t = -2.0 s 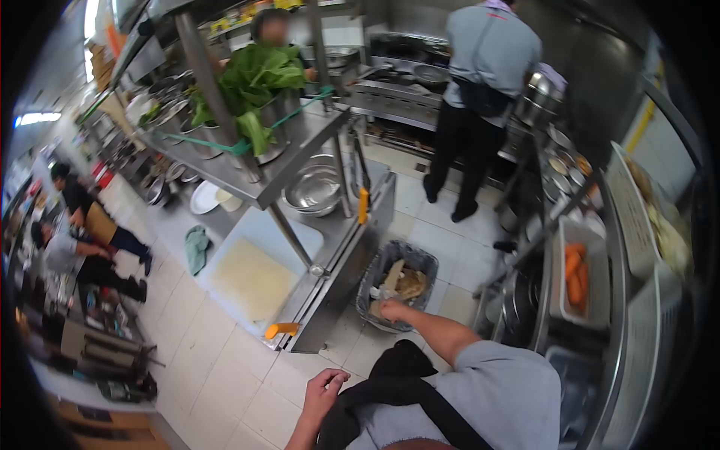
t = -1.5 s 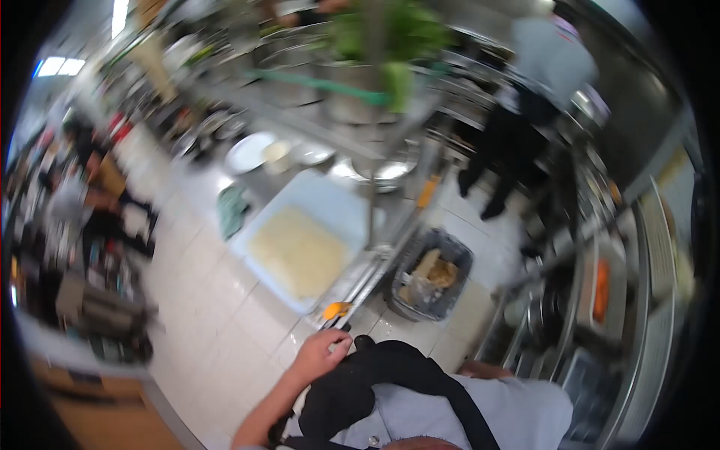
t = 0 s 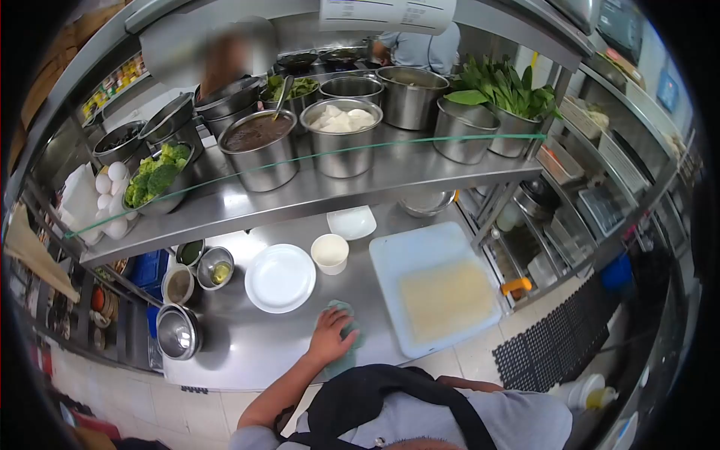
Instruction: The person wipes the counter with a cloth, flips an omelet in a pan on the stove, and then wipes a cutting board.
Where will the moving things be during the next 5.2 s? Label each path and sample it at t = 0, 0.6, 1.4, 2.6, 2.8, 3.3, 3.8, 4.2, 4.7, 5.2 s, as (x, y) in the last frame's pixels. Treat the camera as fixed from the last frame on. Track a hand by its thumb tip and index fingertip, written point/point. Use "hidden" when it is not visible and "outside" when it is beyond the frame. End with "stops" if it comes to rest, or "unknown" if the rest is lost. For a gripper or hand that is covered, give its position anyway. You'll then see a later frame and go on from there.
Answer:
right hand: (425, 379)/(426, 379) (403, 400)/(404, 399) (412, 380)/(416, 380) (403, 306)/(402, 301) stops

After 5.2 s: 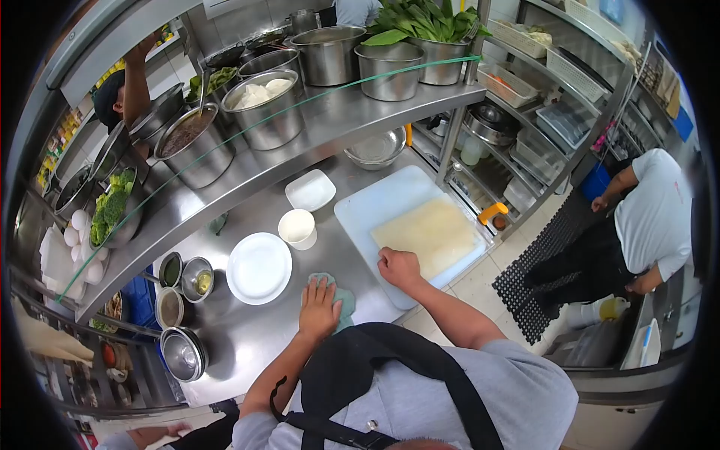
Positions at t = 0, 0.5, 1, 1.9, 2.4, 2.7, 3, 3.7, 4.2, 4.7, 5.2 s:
green cleaning cloth: (331, 301) (330, 301) (302, 318) (299, 318) (301, 317) (302, 318) (302, 317) (304, 327) stops
left hand: (339, 303)/(333, 285) (342, 307)/(336, 290) (312, 327)/(303, 311) (311, 326)/(302, 310) (312, 326)/(303, 310) (312, 327)/(304, 311) (314, 326)/(306, 310) (325, 321)/(317, 309) stops
right hand: (384, 260)/(384, 258) (383, 259)/(384, 257) (380, 260)/(381, 257) (382, 260)/(382, 258) (383, 260)/(383, 258) (383, 261)/(384, 259) (384, 259)/(385, 258) (441, 243)/(438, 239) (450, 249)/(448, 246) stops

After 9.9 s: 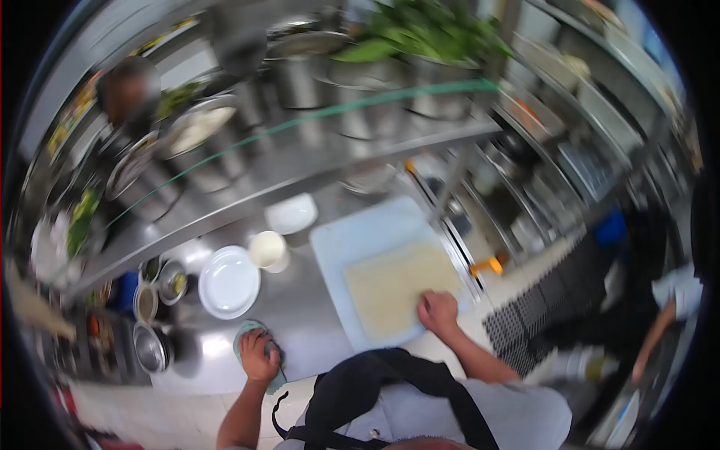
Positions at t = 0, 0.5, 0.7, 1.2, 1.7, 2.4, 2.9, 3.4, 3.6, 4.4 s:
green cleaning cloth: (259, 353) (264, 356) (262, 357) (265, 363) (381, 336) (414, 305) stops
left hand: (274, 350)/(269, 340) (275, 349)/(271, 340) (275, 348)/(270, 340) (274, 351)/(269, 344) (372, 303)/(367, 301) (432, 281)/(430, 283) stops
right hand: (422, 305)/(424, 300) (426, 302)/(428, 301) (425, 302)/(427, 301) (424, 300)/(426, 297) (469, 322)/(461, 325) (623, 177)/(627, 174) (639, 148)/(638, 150) stops

